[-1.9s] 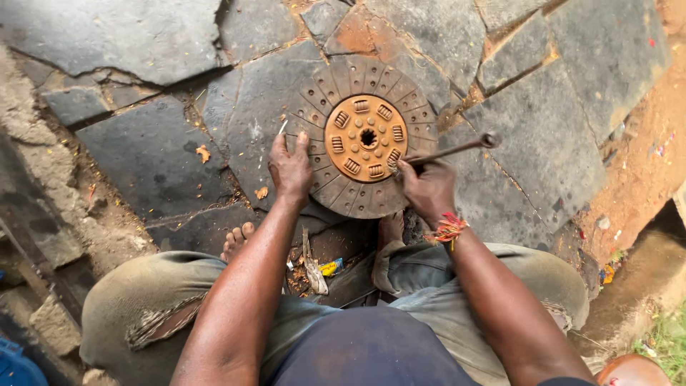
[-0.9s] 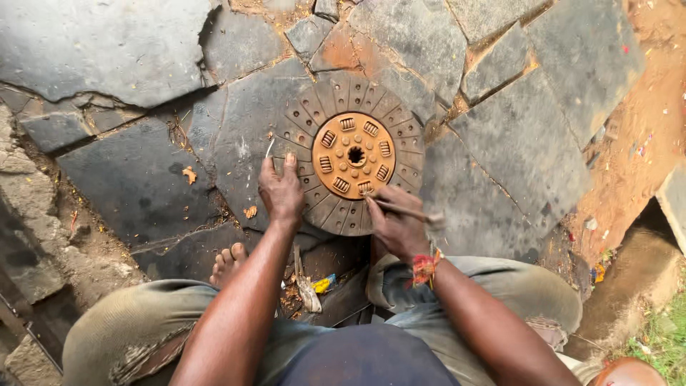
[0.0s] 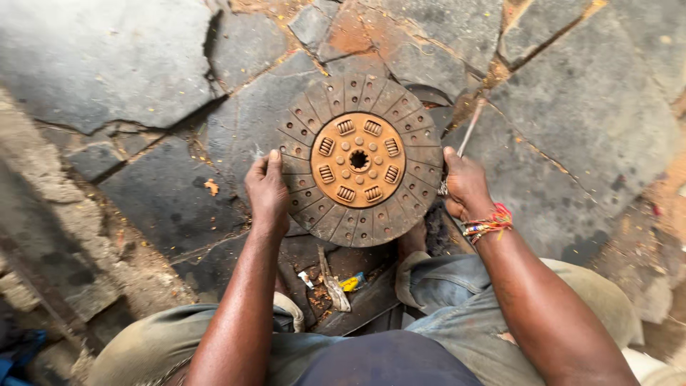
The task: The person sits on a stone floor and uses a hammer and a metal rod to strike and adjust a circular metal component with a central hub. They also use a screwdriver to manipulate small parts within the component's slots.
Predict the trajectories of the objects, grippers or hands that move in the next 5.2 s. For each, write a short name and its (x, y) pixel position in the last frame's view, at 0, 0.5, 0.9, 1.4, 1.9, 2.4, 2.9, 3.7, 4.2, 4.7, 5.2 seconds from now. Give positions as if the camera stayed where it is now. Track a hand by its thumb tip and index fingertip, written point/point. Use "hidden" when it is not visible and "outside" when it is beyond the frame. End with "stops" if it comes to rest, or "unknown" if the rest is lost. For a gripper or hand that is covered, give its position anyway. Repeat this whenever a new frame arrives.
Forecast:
clutch disc with orange hub: (358, 160) (401, 223) (374, 199) (347, 165) (348, 156) (350, 156) (350, 156) (341, 160) (340, 160) (344, 158) (355, 153)
metal rod with ring end and frayed tip: (464, 143) (551, 173) (518, 121) (458, 164) (452, 144) (478, 123) (471, 112) (487, 114) (478, 115) (472, 138) (464, 143)
left hand: (275, 152)/(283, 156) (160, 211)/(236, 223) (128, 149)/(219, 171) (231, 144)/(269, 145) (229, 143)/(255, 142) (247, 140)/(250, 141) (260, 135)/(255, 132) (289, 137)/(279, 126) (288, 139)/(277, 129) (285, 140)/(271, 130) (280, 141)/(268, 131)
right hand: (447, 148)/(438, 161) (542, 170)/(506, 178) (511, 116)/(486, 141) (440, 157)/(428, 153) (438, 139)/(421, 137) (434, 122)/(426, 120) (454, 123)/(437, 134) (455, 129)/(450, 128) (453, 138)/(444, 132) (422, 135)/(430, 126) (414, 145)/(417, 134)

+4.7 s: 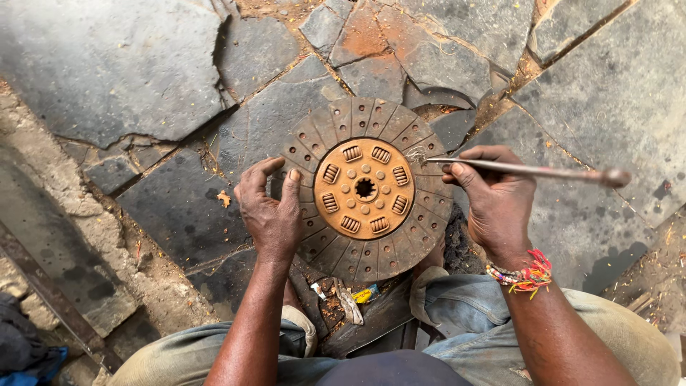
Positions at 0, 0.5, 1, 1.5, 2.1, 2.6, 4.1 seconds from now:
clutch disc with orange hub: (364, 188) (376, 183) (336, 210) stops
metal rod with ring end and frayed tip: (520, 169) (509, 174) (446, 175) hidden hidden hidden (420, 95)
left hand: (297, 174)/(282, 163) (291, 176)/(278, 165) (376, 233)/(351, 182) (334, 262)/(316, 223) (336, 246)/(330, 226) outside outside
right hand: (455, 165)/(465, 154) (446, 176)/(450, 162) (426, 182)/(417, 174) (387, 151)/(391, 162) (432, 138)/(434, 148) (443, 137)/(446, 147) (441, 139)/(446, 134)

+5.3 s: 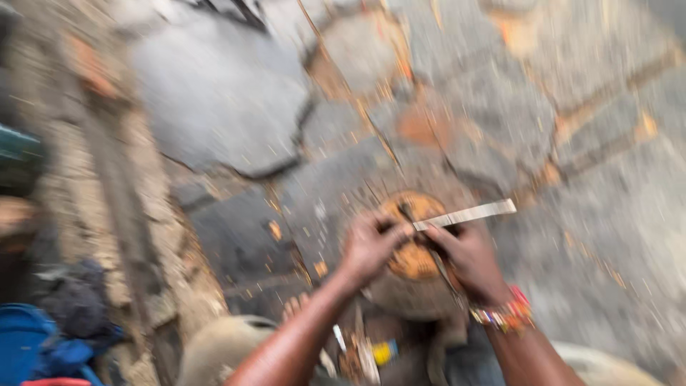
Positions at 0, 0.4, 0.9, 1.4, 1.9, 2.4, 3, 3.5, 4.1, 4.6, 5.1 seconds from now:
thin flat metal blade: (463, 216) (454, 204) (442, 194) (451, 195) (454, 198) (446, 201) (443, 191) (437, 185) (435, 185) (439, 190) (446, 174)
left hand: (408, 232)/(407, 233) (406, 227)/(404, 227) (389, 222)/(362, 210) (391, 224)/(362, 207) (391, 225)/(363, 208) (390, 226)/(362, 210) (389, 225)/(361, 209) (389, 222)/(361, 207) (392, 223)/(364, 206) stops
right hand: (431, 229)/(424, 225) (428, 215)/(421, 213) (427, 195)/(425, 191) (430, 198)/(429, 199) (429, 201)/(428, 201) (427, 202)/(427, 203) (423, 196)/(424, 197) (424, 197)/(428, 196) (425, 198)/(429, 197) (429, 197)/(427, 196) (434, 181)/(433, 179)

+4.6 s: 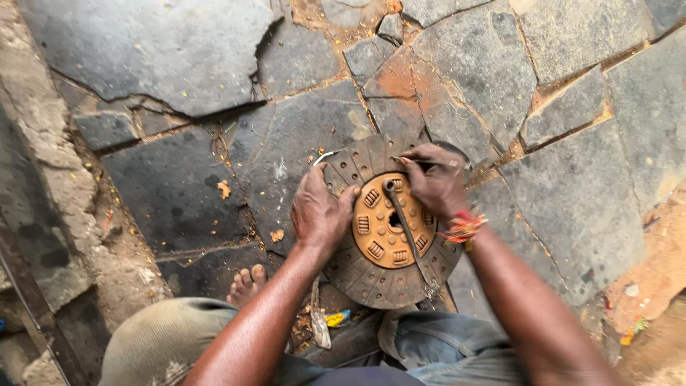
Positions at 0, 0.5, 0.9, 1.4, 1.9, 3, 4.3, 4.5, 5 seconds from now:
thin flat metal blade: (424, 162) (442, 146) (424, 136) (445, 128) (432, 148) (404, 142) (393, 139) (404, 132) (398, 134)
left hand: (358, 189)/(323, 165) (359, 190)/(325, 164) (361, 187)/(328, 160) (361, 188)/(333, 164) (360, 186)/(335, 164) (364, 180)/(336, 157) stops
right hand: (402, 160)/(400, 159) (411, 140)/(409, 138) (409, 141)/(407, 138) (412, 139)/(413, 140) (408, 140)/(405, 139) (374, 144)/(373, 141) (377, 138)/(378, 135) (378, 138)/(377, 138) (374, 139)/(371, 136)

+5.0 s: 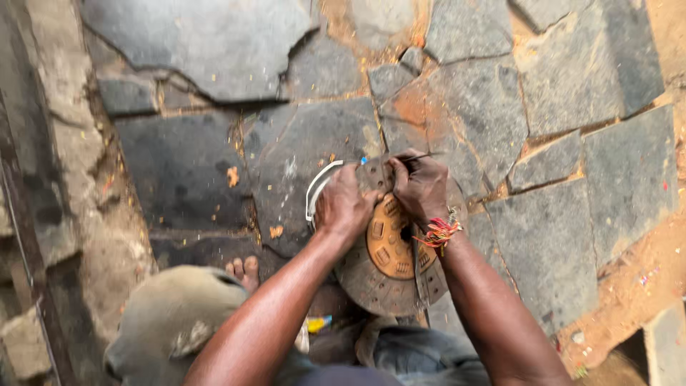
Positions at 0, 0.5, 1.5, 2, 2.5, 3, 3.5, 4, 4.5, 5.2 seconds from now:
thin flat metal blade: (416, 158) (422, 174) (423, 174) (423, 167) (420, 167) (445, 171) (426, 179) (421, 178) (428, 187) (430, 181)
right hand: (394, 158)/(390, 156) (398, 162)/(393, 162) (396, 167)/(396, 165) (397, 158)/(394, 158) (398, 160)/(397, 163) (410, 174)/(407, 174) (403, 174)/(400, 177) (398, 174)/(398, 174) (397, 174)/(400, 175) (399, 171)/(401, 169)

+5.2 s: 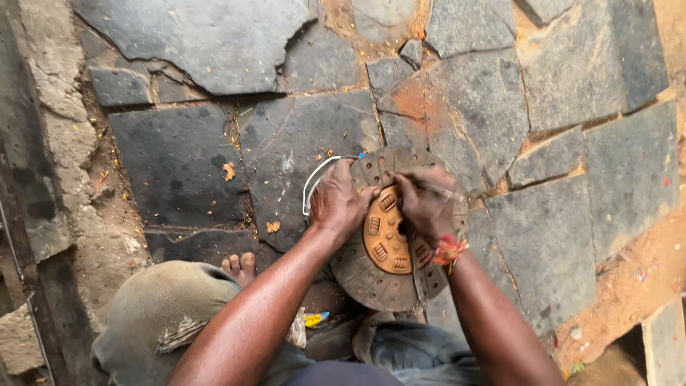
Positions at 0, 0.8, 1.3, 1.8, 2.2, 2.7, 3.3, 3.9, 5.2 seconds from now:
clutch disc with orange hub: (402, 228) (402, 234) (400, 236) (401, 235) (399, 233) (394, 237) (389, 231) (381, 235) (374, 232)
thin flat metal blade: (428, 186) (428, 182) (418, 188) (416, 191) (407, 182) (391, 189) (359, 176) (350, 160) (353, 149)
left hand: (379, 189)/(352, 166) (381, 194)/(356, 166) (378, 192)/(355, 161) (374, 190)/(357, 163) (376, 191)/(358, 179) (363, 189)/(358, 166) (375, 184)/(371, 185) (364, 175)/(363, 174) (353, 168)/(346, 171)
right hand: (397, 175)/(399, 173) (401, 178)/(401, 176) (399, 185)/(398, 183) (392, 188)/(391, 184) (391, 179)/(389, 177) (378, 187)/(375, 183) (376, 233)/(400, 192) (346, 243)/(396, 191) (341, 242)/(390, 188)

